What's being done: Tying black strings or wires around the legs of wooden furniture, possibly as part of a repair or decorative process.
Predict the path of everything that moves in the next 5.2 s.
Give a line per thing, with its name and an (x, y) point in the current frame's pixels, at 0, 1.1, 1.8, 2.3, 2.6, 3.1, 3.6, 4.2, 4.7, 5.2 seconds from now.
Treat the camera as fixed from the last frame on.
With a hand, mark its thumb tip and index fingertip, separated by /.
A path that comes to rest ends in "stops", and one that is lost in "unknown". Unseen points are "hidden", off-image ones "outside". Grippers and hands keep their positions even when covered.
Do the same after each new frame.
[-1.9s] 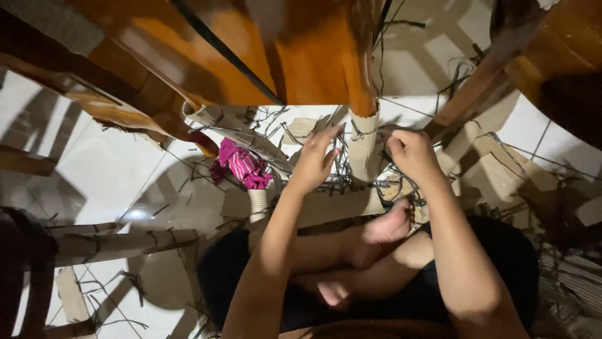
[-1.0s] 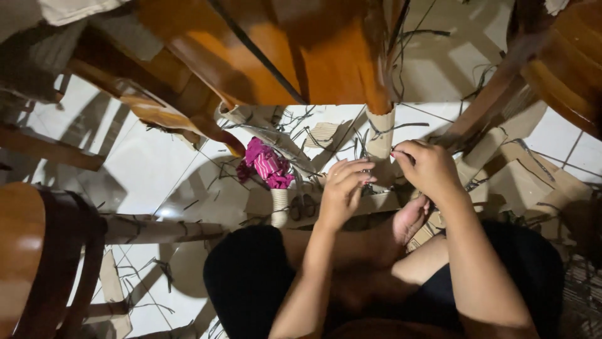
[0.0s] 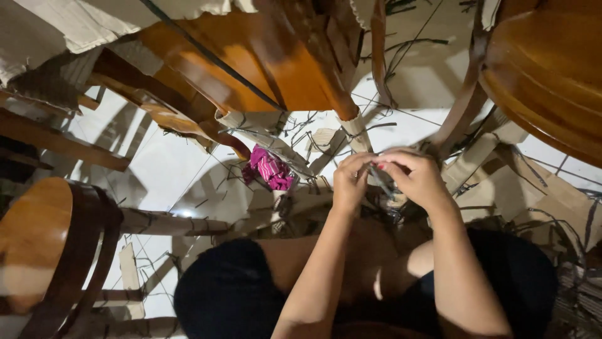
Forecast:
left hand: (369, 164)/(377, 160) (358, 154)/(361, 151) (361, 157)/(358, 152) (349, 161)/(343, 161) (371, 164)/(370, 164) (337, 176)/(331, 179) (352, 168)/(357, 167) (374, 163)/(371, 157) stops
right hand: (376, 163)/(376, 160) (368, 162)/(359, 162) (378, 165)/(372, 167) (379, 170)/(378, 173) (375, 173)/(374, 171) (390, 148)/(391, 147) (397, 145)/(396, 144) (377, 174)/(374, 171) (370, 183)/(368, 182) (390, 172)/(390, 172)

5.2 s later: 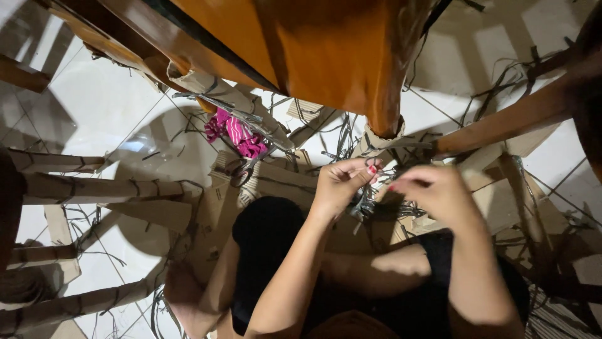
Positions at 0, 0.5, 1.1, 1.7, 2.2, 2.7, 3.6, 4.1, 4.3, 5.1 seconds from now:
black plastic string: (375, 173) (371, 172) (369, 166) (369, 167) (366, 166) (370, 160) (364, 161) stops
black plastic string: hidden hidden hidden hidden hidden hidden (350, 206) (329, 174) (334, 180) (349, 186)
left hand: (377, 167)/(375, 159) (373, 167)/(369, 160) (374, 173)/(367, 162) (376, 175)/(371, 160) (372, 174)/(370, 161) (348, 166)/(354, 157) (319, 206)/(331, 191) (322, 198)/(325, 192) (322, 194)/(323, 191) (319, 181)/(313, 169)
right hand: (394, 183)/(394, 181) (376, 171)/(373, 172) (373, 168)/(377, 166) (372, 169)/(373, 161) (380, 168)/(370, 162) (403, 149)/(399, 154) (361, 210)/(357, 203) (324, 173)/(334, 170) (336, 176)/(338, 180) (385, 168)/(382, 168)

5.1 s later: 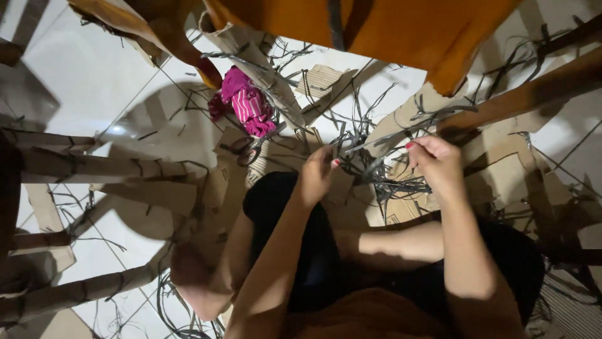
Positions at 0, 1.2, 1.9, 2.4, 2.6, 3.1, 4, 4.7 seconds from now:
black plastic string: (372, 164) (381, 151) (389, 157) (387, 162) (387, 159) (390, 156) (379, 157) (382, 153)
left hand: (339, 159)/(332, 148) (354, 148)/(354, 138) (381, 162)/(389, 155) (380, 160)/(386, 156) (377, 159)/(384, 158) (375, 164)/(387, 164) (375, 164)/(377, 161) (373, 155)/(373, 156)
right hand: (410, 145)/(407, 144) (407, 143)/(410, 142) (396, 161)/(396, 161) (394, 173)/(393, 181) (393, 162)/(400, 150) (396, 157)/(392, 150) (382, 155)/(380, 148) (395, 148)/(389, 156)

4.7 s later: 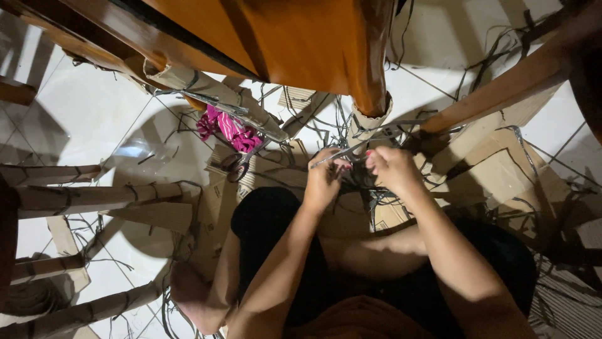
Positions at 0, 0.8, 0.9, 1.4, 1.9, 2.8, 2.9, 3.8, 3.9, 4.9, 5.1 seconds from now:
left hand: (348, 165)/(347, 166) (340, 154)/(337, 154) (349, 153)/(347, 149) (360, 153)/(353, 154) (352, 153)/(353, 150) (358, 149)/(357, 149) (358, 151)/(356, 150) (361, 154)/(359, 150) (361, 154)/(359, 149) (354, 156)/(354, 152) (355, 157)/(353, 152)
right hand: (373, 155)/(368, 163) (387, 137)/(381, 145) (383, 138)/(380, 148) (370, 145)/(379, 146) (370, 141)/(378, 148) (370, 159)/(370, 150) (366, 157)/(368, 148) (357, 153)/(357, 146) (358, 153)/(361, 146) (356, 156)/(363, 153) (356, 158)/(363, 155)

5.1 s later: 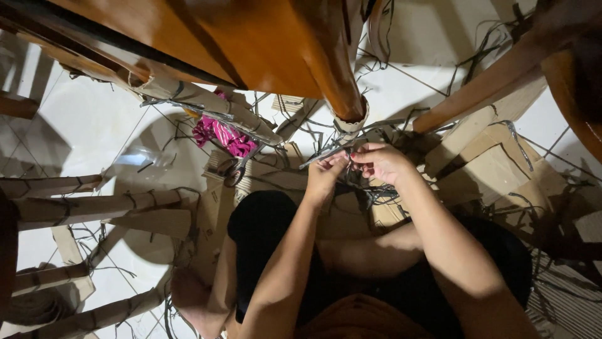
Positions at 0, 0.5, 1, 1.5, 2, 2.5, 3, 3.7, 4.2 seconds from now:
black plastic string: (348, 157) (348, 157) (347, 162) (347, 159) (356, 151) (371, 156) (371, 156) (371, 156) hidden
black plastic string: hidden hidden hidden hidden hidden (365, 189) (371, 197) (355, 201) (363, 192)
left hand: (348, 156)/(347, 151) (350, 154)/(352, 159) (347, 158)/(351, 160) (341, 158)/(345, 159) (337, 144)/(340, 143) (325, 203)/(327, 192) (332, 207)/(337, 200) (330, 194)/(332, 206) (362, 207)/(364, 190)
right hand: (350, 158)/(357, 154) (351, 158)/(354, 152) (355, 173)/(348, 158) (352, 157)/(358, 156) (371, 141)/(375, 137) (406, 169)/(402, 162) (402, 190)/(414, 191) (391, 191)/(393, 184) (378, 181)/(380, 179)

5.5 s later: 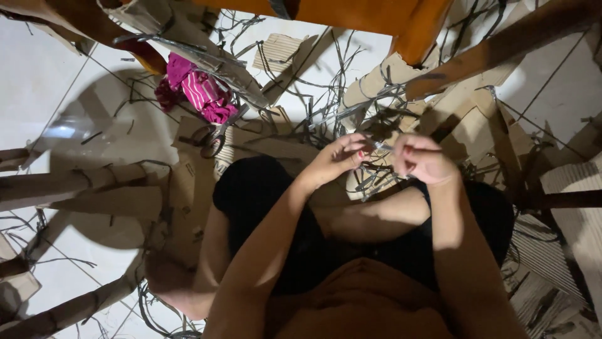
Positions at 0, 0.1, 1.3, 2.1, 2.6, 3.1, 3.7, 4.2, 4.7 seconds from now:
black plastic string: (378, 145) (369, 153) (423, 98) (411, 101) (406, 99) (405, 101) (405, 98) stops
tangled bunch of black strings: (367, 171) (367, 171) (367, 171) (336, 149) (363, 187) (380, 186) stops
left hand: (363, 155)/(362, 136) (358, 143)/(362, 138) (340, 183)/(339, 140) (328, 124)/(324, 117) (350, 202)/(346, 197) (354, 170)/(342, 139) (374, 156)/(366, 133) (341, 146)/(329, 125) (309, 145)/(306, 146)
right hand: (408, 152)/(399, 155) (387, 161)/(380, 163) (441, 106)/(443, 102) (415, 98)/(414, 97) (411, 97)/(412, 97) (408, 99)/(408, 100) (410, 95)/(410, 97) (414, 92)/(414, 92) (410, 95)/(409, 96)

